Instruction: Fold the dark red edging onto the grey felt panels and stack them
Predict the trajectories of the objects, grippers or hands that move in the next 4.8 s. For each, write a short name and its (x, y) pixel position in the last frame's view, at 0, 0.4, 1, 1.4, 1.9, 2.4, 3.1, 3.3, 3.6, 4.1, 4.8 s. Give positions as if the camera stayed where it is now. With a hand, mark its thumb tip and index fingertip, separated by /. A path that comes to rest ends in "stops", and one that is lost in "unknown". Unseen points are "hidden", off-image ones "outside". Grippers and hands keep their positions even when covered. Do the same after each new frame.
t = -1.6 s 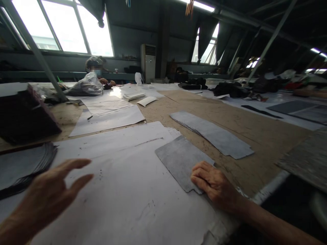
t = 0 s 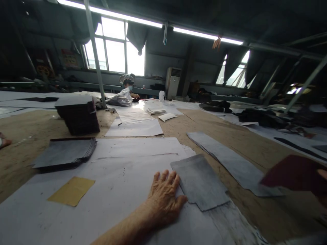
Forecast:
grey felt panel with dark red edging: hidden hidden (131, 241) (139, 237) (139, 236) (140, 233) (140, 228) (140, 231) (136, 233) (132, 229) (125, 224)
left hand: (185, 197)/(181, 176) (166, 174)/(167, 175) (125, 201)/(133, 176) (137, 199)/(143, 189) (134, 192)/(144, 195) (133, 195)/(143, 199) (132, 195)/(144, 198) (132, 196)/(144, 199) (134, 196)/(143, 200) (122, 190)/(132, 195) (116, 188)/(125, 192)

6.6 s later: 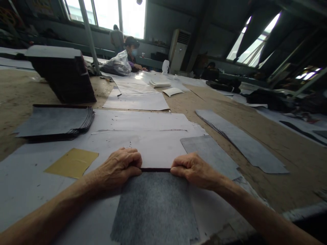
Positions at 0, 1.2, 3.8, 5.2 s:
grey felt panel with dark red edging: (156, 208) (132, 165) (144, 143) (144, 143)
grey felt panel with dark red edging: (211, 157) (209, 154) (154, 197) (150, 214)
left hand: (139, 168)/(135, 171) (137, 168)/(143, 150) (141, 185)/(149, 177) (139, 181)/(142, 176)
right hand: (172, 171)/(175, 177) (185, 150)/(184, 151) (136, 210)/(138, 213) (173, 186)/(169, 177)

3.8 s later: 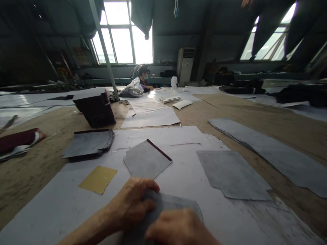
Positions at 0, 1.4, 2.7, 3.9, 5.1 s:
grey felt panel with dark red edging: (166, 218) (163, 234) (164, 240) (150, 235) (138, 232)
left hand: (152, 203)/(160, 195) (151, 199)/(153, 194) (149, 199)/(166, 205) (136, 194)/(152, 194) (121, 229)/(140, 210)
right hand: (146, 229)/(149, 234) (186, 208)/(180, 196) (200, 217)/(187, 212) (173, 211)/(158, 201) (170, 209)/(135, 192)

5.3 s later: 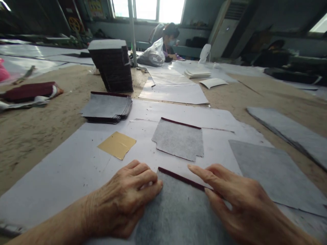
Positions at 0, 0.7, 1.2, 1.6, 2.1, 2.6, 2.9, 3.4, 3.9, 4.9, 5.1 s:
grey felt panel with dark red edging: (184, 218) (192, 230) (200, 232) (206, 233) (207, 234) (206, 236) (203, 230) (206, 231) (205, 233) (215, 207) (199, 183)
left hand: (144, 197)/(166, 190) (210, 199)/(214, 189) (217, 191)/(221, 186) (218, 190)/(228, 191) (217, 189)/(222, 192) (218, 185)/(217, 192) (220, 187)/(232, 194) (229, 191)/(232, 200) (227, 191)/(235, 201) (206, 186)/(196, 195) (181, 147)/(168, 156)
right hand: (212, 186)/(188, 168) (237, 213)/(234, 194) (235, 200)/(231, 205) (235, 195)/(232, 204) (233, 194)/(231, 203) (235, 196)/(236, 207) (235, 198)/(233, 205) (242, 200)/(234, 204) (241, 199)/(236, 205) (253, 185)/(258, 207) (242, 151)/(250, 170)

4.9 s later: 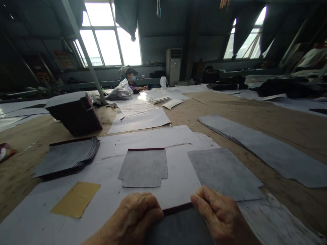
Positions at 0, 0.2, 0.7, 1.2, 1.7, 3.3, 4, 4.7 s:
grey felt panel with dark red edging: (178, 231) (161, 209) (146, 170) (147, 171) (141, 174) (144, 168) stops
grey felt panel with dark red edging: (225, 174) (225, 174) (225, 174) (225, 174) (225, 174) outside stops
left hand: (161, 211)/(155, 225) (135, 178)/(128, 191) (135, 147)/(137, 150) (133, 148)/(132, 151) (131, 151)/(130, 154) (166, 212)/(167, 202) (169, 213)/(172, 205) (161, 214)/(178, 212)
right hand: (195, 193)/(205, 214) (182, 164)/(192, 179) (163, 144)/(166, 146) (161, 145)/(164, 145) (169, 142)/(171, 145) (181, 237)/(170, 239) (249, 183)/(267, 202) (208, 242)/(189, 223)

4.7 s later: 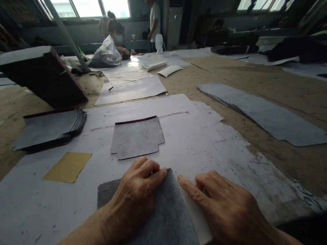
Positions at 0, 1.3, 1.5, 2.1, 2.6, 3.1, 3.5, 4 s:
grey felt panel with dark red edging: (151, 214) (151, 220) (152, 221) (157, 218) (142, 222) (141, 219) (141, 218) (142, 213)
left hand: (155, 174)/(172, 172) (130, 180)/(147, 177) (133, 182)/(147, 178) (137, 186)/(144, 188) (104, 187)/(121, 186) (107, 191)/(123, 190) (91, 189)/(108, 187) (78, 229)/(98, 209)
right hand: (199, 194)/(182, 180) (183, 183)/(165, 174) (179, 188)/(161, 178) (168, 164)/(157, 165) (151, 183)/(136, 179) (129, 193)/(124, 188) (134, 190)/(114, 186) (132, 189)/(104, 184)

